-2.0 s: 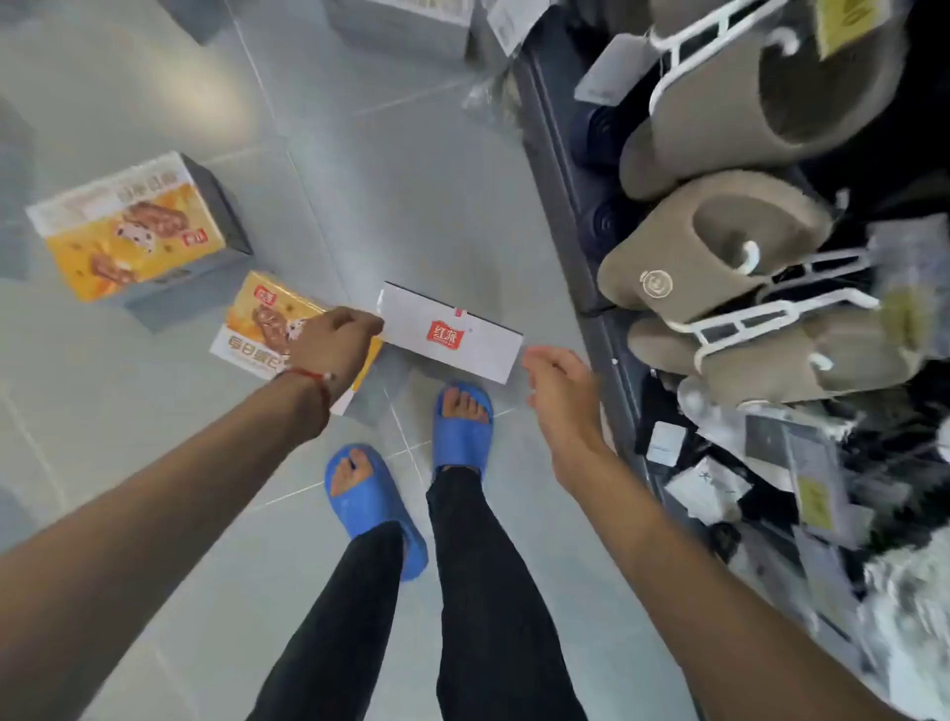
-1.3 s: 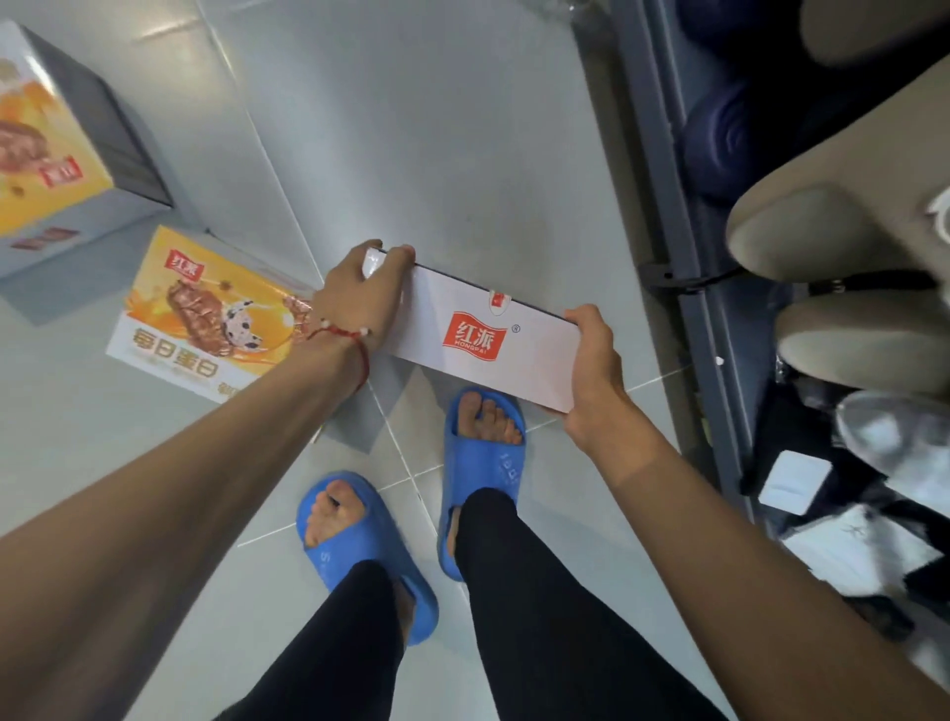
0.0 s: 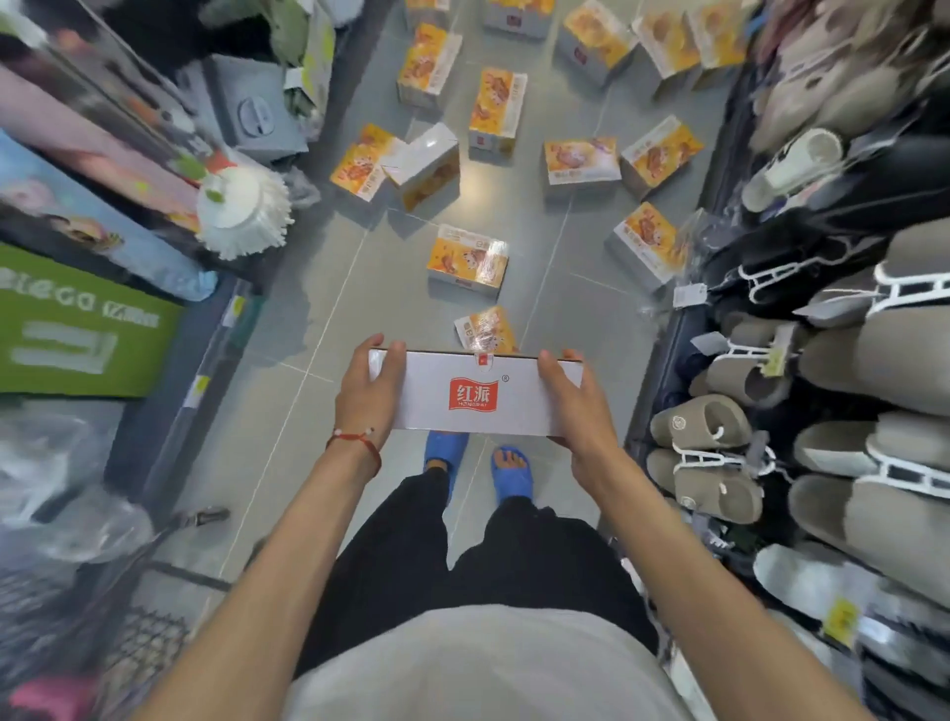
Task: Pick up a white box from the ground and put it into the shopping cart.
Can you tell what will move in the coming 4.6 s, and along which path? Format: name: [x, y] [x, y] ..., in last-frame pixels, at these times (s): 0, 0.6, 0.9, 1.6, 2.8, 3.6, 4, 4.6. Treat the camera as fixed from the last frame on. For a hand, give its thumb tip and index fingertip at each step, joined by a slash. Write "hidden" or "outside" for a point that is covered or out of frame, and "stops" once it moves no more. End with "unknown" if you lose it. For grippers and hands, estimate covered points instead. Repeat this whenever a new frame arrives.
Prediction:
white and yellow snack box: [473, 392] [244, 609] outside outside outside outside outside outside
left hand: [397, 336]/[390, 332] [131, 657]/[119, 649] outside outside outside outside outside outside
right hand: [546, 352]/[560, 348] [257, 521]/[289, 461] outside/[35, 688] outside outside outside outside outside

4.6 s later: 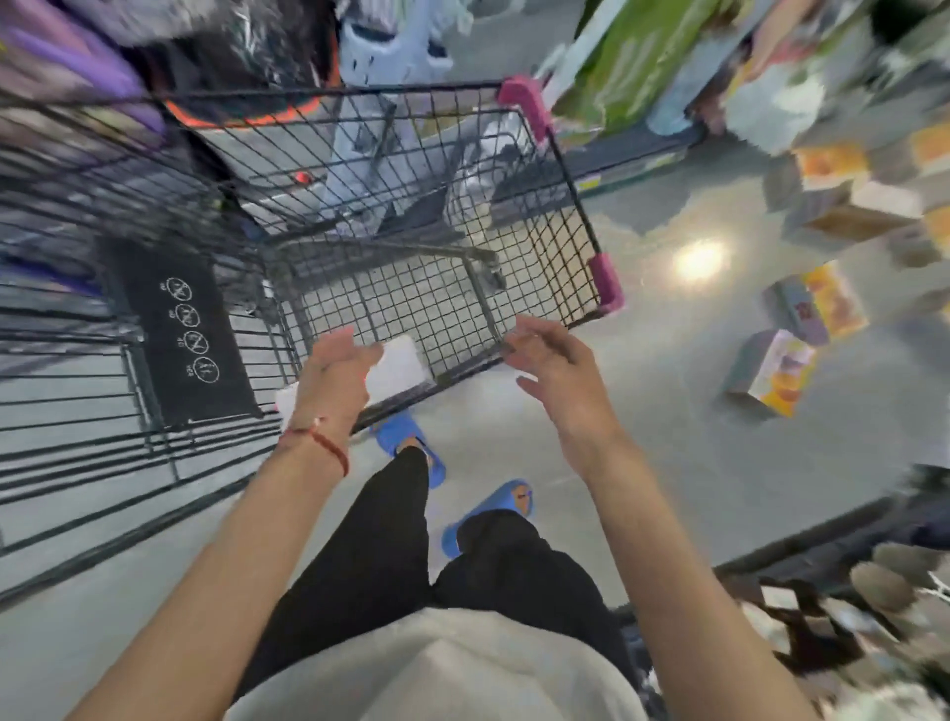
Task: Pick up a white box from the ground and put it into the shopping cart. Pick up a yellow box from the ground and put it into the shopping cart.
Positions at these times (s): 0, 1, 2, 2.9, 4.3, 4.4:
yellow and white snack box: [773, 372] [773, 372] [773, 372] [779, 375] outside outside
left hand: [377, 346]/[362, 323] outside outside [831, 360]/[810, 346] outside outside
right hand: [516, 345]/[511, 330] outside outside [803, 422]/[782, 414] outside outside

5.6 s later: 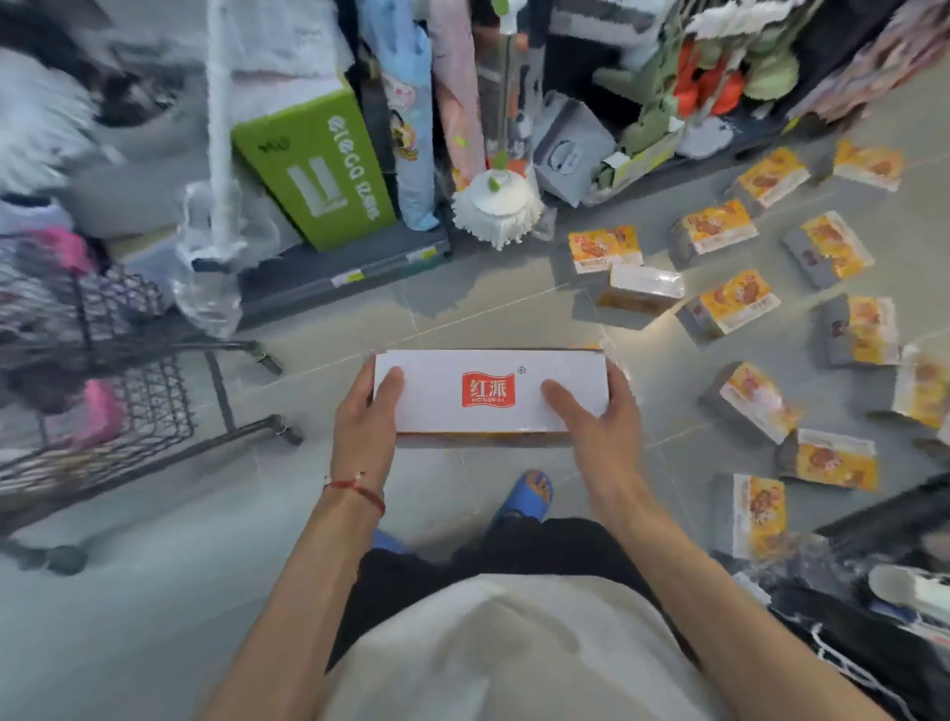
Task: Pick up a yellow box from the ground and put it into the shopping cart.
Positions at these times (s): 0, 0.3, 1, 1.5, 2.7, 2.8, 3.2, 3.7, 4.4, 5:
yellow and white snack box: [488, 391] [278, 457] outside outside outside outside outside outside stops
left hand: [391, 373]/[393, 354] [161, 466]/[165, 443] outside outside outside outside outside outside outside outside
right hand: [546, 384]/[575, 358] [308, 438]/[354, 397] outside outside outside outside outside outside outside outside

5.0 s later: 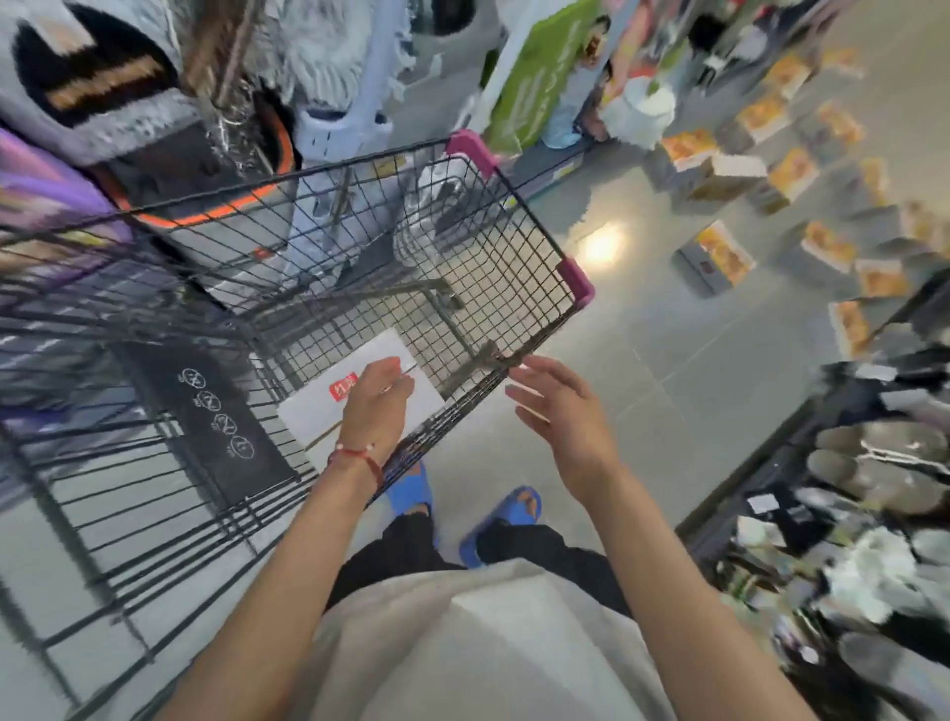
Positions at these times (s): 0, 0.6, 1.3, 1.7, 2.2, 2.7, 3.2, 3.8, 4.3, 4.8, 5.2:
yellow and white snack box: [717, 256] [717, 256] [717, 256] [717, 256] [717, 256] [717, 256] [717, 256] [716, 255] [735, 237] [805, 164] [880, 77]
left hand: [407, 378]/[405, 360] [740, 414]/[748, 400] [922, 307]/[936, 303] outside outside [886, 121]/[879, 126] [746, 209]/[739, 213] [716, 241]/[705, 239] [734, 218]/[726, 219] [808, 135]/[801, 139] [885, 37]/[860, 54]
right hand: [523, 378]/[517, 365] [814, 476]/[802, 451] outside outside outside [929, 178]/[924, 177] [781, 240]/[774, 249] [743, 253]/[737, 271] [759, 238]/[749, 253] [837, 169]/[825, 184] [931, 68]/[910, 85]

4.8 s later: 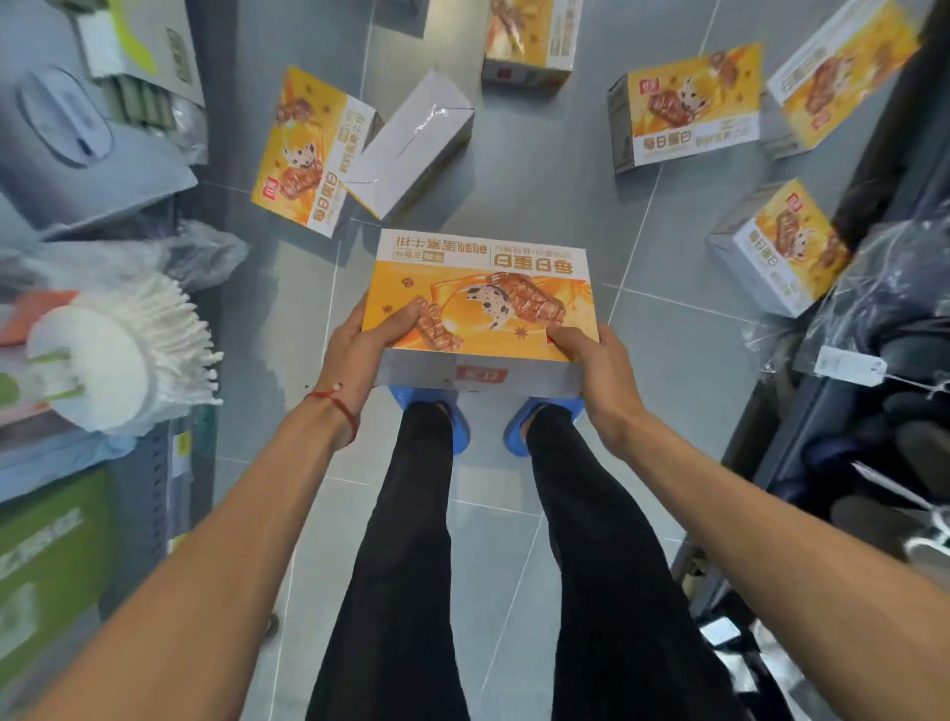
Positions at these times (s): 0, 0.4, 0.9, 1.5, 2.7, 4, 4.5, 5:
yellow and white snack box: [479, 308] [376, 327] outside outside outside outside outside outside
left hand: [417, 306]/[417, 299] [184, 332]/[233, 302] unknown
right hand: [545, 324]/[552, 320] [504, 316]/[503, 310] unknown

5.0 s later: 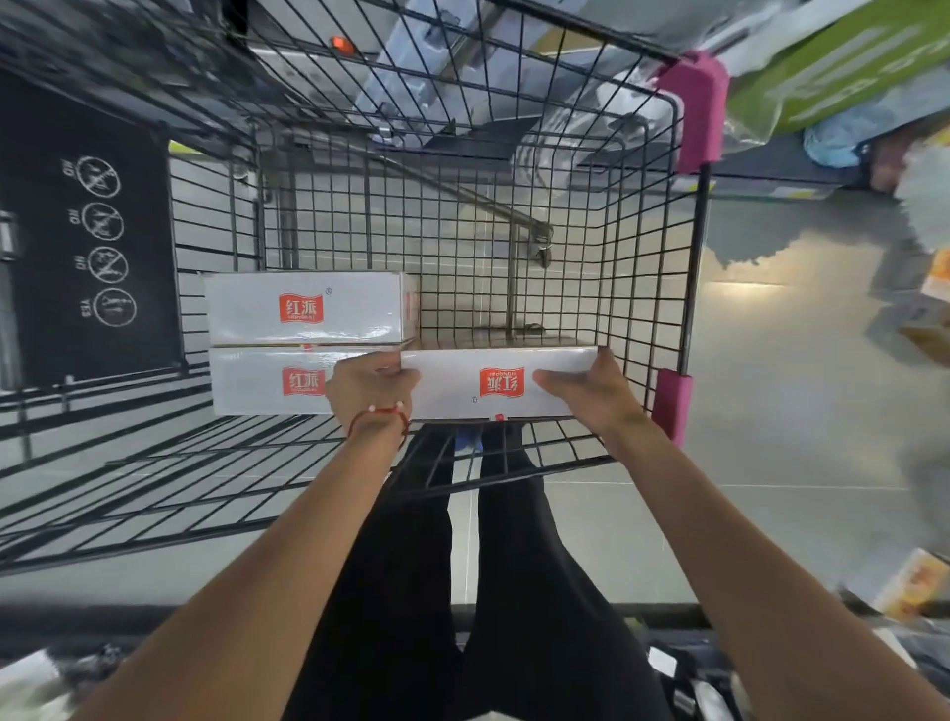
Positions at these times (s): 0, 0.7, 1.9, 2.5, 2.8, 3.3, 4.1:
left hand: [412, 371]/[407, 365] [432, 376]/[432, 368] outside outside outside outside outside
right hand: [534, 377]/[566, 362] [593, 377]/[606, 351] outside outside outside outside outside

